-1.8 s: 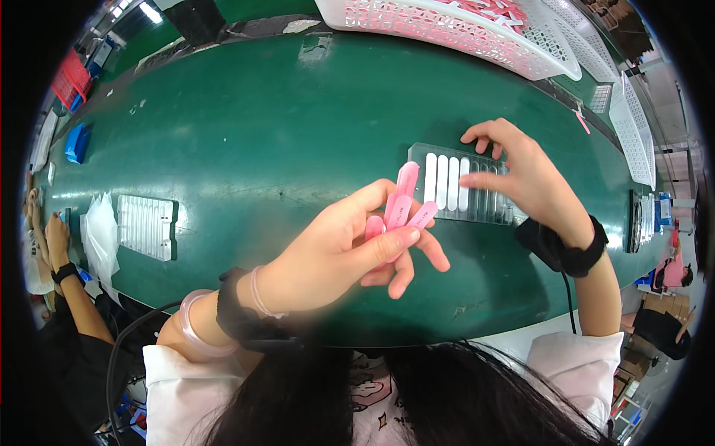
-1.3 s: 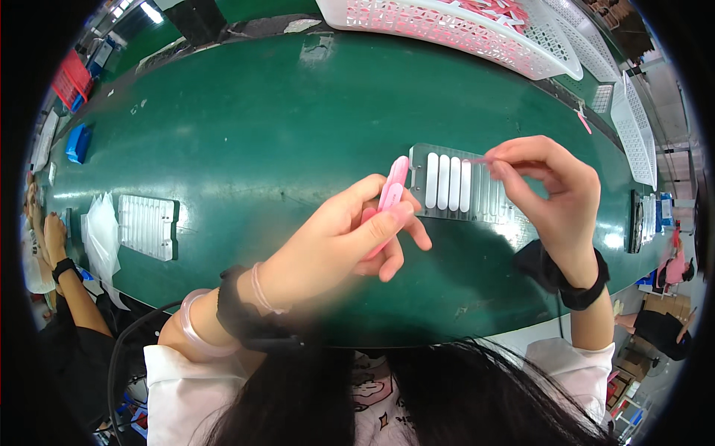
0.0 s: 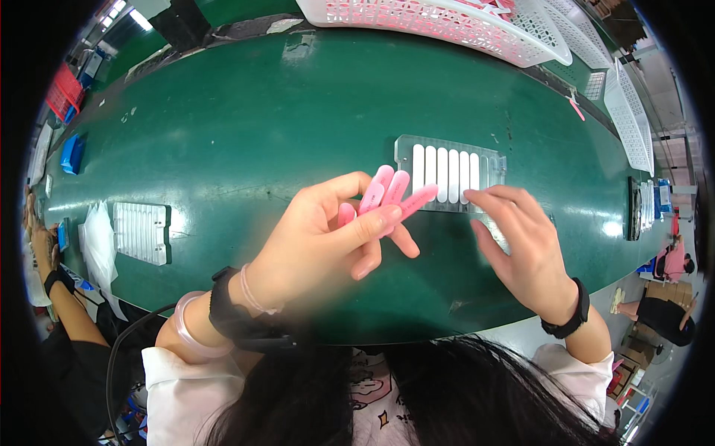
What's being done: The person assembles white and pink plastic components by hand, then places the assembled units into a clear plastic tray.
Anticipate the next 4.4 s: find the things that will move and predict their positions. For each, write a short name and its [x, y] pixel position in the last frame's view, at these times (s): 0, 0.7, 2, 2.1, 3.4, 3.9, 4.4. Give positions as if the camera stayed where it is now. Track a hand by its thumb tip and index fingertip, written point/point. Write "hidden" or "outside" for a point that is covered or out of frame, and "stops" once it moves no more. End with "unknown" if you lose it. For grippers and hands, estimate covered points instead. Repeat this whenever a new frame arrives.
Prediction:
clear plastic slotted tray: [449, 175] [449, 175] [451, 175] [450, 175] [117, 134] stops
clear plastic slotted tray: [141, 233] [141, 233] [141, 233] [141, 233] [131, 223] [421, 154] [438, 173]
bunch of pink and white plastic strips: [385, 196] [381, 202] [388, 217] [387, 217] [412, 286] [380, 200] [357, 197]
pink and white plastic strip: [416, 202] [486, 155] [482, 180] [482, 180] hidden hidden hidden
pink and white plastic strip: hidden hidden hidden hidden hidden [403, 201] [421, 171]
left hand: [398, 203]/[405, 202] [397, 203]/[411, 210] [401, 220]/[422, 193] [401, 220]/[421, 196] [412, 292]/[436, 282] [391, 207]/[410, 192] [384, 183]/[403, 177]
right hand: [483, 230]/[475, 191] [495, 153]/[491, 136] [498, 204]/[504, 145] [499, 210]/[504, 143] [169, 241]/[129, 182] [465, 185]/[428, 110] [456, 163]/[449, 152]

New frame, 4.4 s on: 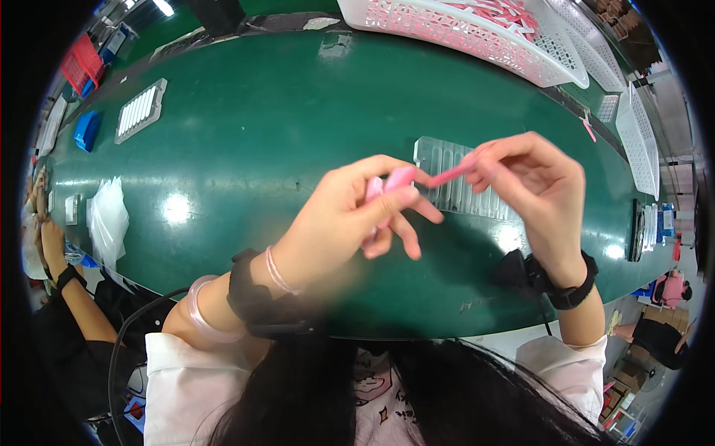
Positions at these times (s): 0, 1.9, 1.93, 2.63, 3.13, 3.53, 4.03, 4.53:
bunch of pink and white plastic strips: [385, 194] [382, 192] [382, 194] [393, 205] [401, 203] [403, 207] [408, 213] [414, 216]
pink and white plastic strip: [450, 175] [435, 172] stops
pink and white plastic strip: hidden [468, 148] [466, 151] [456, 177] stops
pink and white plastic strip: hidden hidden hidden [468, 150] [463, 217] [483, 164] [469, 179] [469, 179]
pink and white plastic strip: hidden hidden hidden hidden hidden [437, 193] [447, 205] [491, 162]
left hand: [414, 183]/[429, 179] [405, 176]/[421, 173] [402, 174]/[420, 173] [411, 187]/[429, 188] [418, 204]/[435, 199] [427, 209]/[429, 212] [428, 214]/[430, 219] [419, 216]/[438, 211]
right hand: [481, 171]/[476, 159] [483, 172]/[485, 158] [483, 185]/[479, 168] [495, 145]/[495, 145] [496, 200]/[498, 185] [518, 167]/[519, 140] [479, 238]/[472, 199] [494, 155]/[492, 145]

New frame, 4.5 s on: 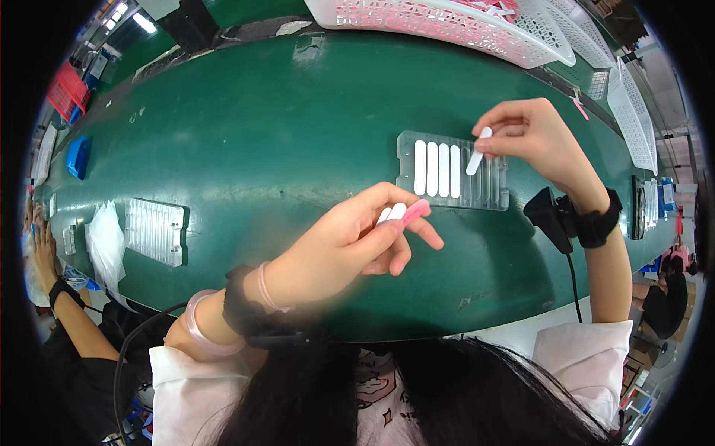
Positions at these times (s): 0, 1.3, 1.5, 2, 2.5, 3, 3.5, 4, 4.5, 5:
clear plastic slotted tray: [452, 171] [452, 171] [452, 171] [452, 171] [452, 171] [452, 171] [452, 171] [452, 171] [360, 138] [130, 127]
bunch of pink and white plastic strips: [401, 214] [396, 214] [398, 211] [394, 201] [380, 199] [397, 212] [378, 215] [393, 221] [407, 226] [413, 215]
pink and white plastic strip: [478, 151] [465, 172] [465, 172] [465, 172] [465, 172] [465, 172] [465, 172] [465, 172] hidden hidden
pink and white plastic strip: hidden [487, 148] [479, 154] [477, 162] [476, 173] [476, 173] [476, 173] [476, 173] hidden hidden
pink and white plastic strip: hidden hidden [417, 208] [431, 191] [491, 165] [485, 175] [485, 174] [485, 174] hidden hidden
pink and white plastic strip: hidden hidden hidden hidden [386, 190] [415, 206] [464, 171] [494, 174] hidden hidden
left hand: [405, 214]/[426, 206] [405, 205]/[428, 202] [406, 207]/[423, 205] [402, 200]/[416, 201] [388, 181]/[417, 192] [410, 209]/[431, 207] [403, 219]/[429, 208] [393, 203]/[422, 198] [419, 229]/[437, 230] [424, 243]/[425, 268]
right hand: [481, 142]/[479, 133] [495, 139]/[494, 134] [484, 154]/[483, 132] [459, 179]/[457, 173] [506, 175]/[502, 160] [488, 212]/[495, 173] [502, 167]/[499, 155] [509, 228]/[506, 197] [429, 169]/[413, 65] [152, 142]/[134, 84]

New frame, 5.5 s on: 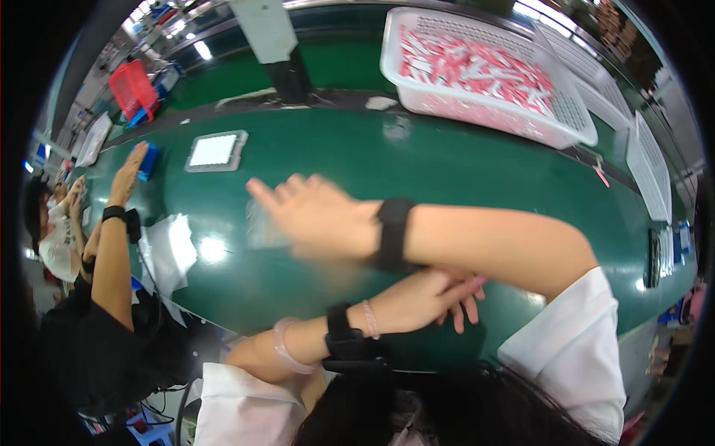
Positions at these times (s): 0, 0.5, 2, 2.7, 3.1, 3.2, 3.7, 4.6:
clear plastic slotted tray: [279, 223] [505, 238] [495, 235] [501, 240] stops
bunch of pink and white plastic strips: hidden hidden hidden hidden hidden hidden [459, 35] [526, 213]
left hand: [475, 283]/[479, 299] [474, 266]/[485, 276] [445, 219]/[464, 232] [480, 90]/[463, 61] [480, 93]/[461, 73] [474, 91]/[461, 73] [463, 51]/[451, 50] [534, 228]/[533, 234]
right hand: [307, 238]/[268, 179] [512, 263]/[505, 210] [502, 268]/[495, 190] [478, 267]/[474, 199] [472, 268]/[465, 201] [473, 267]/[468, 199] [478, 263]/[472, 199] [501, 249]/[495, 204]

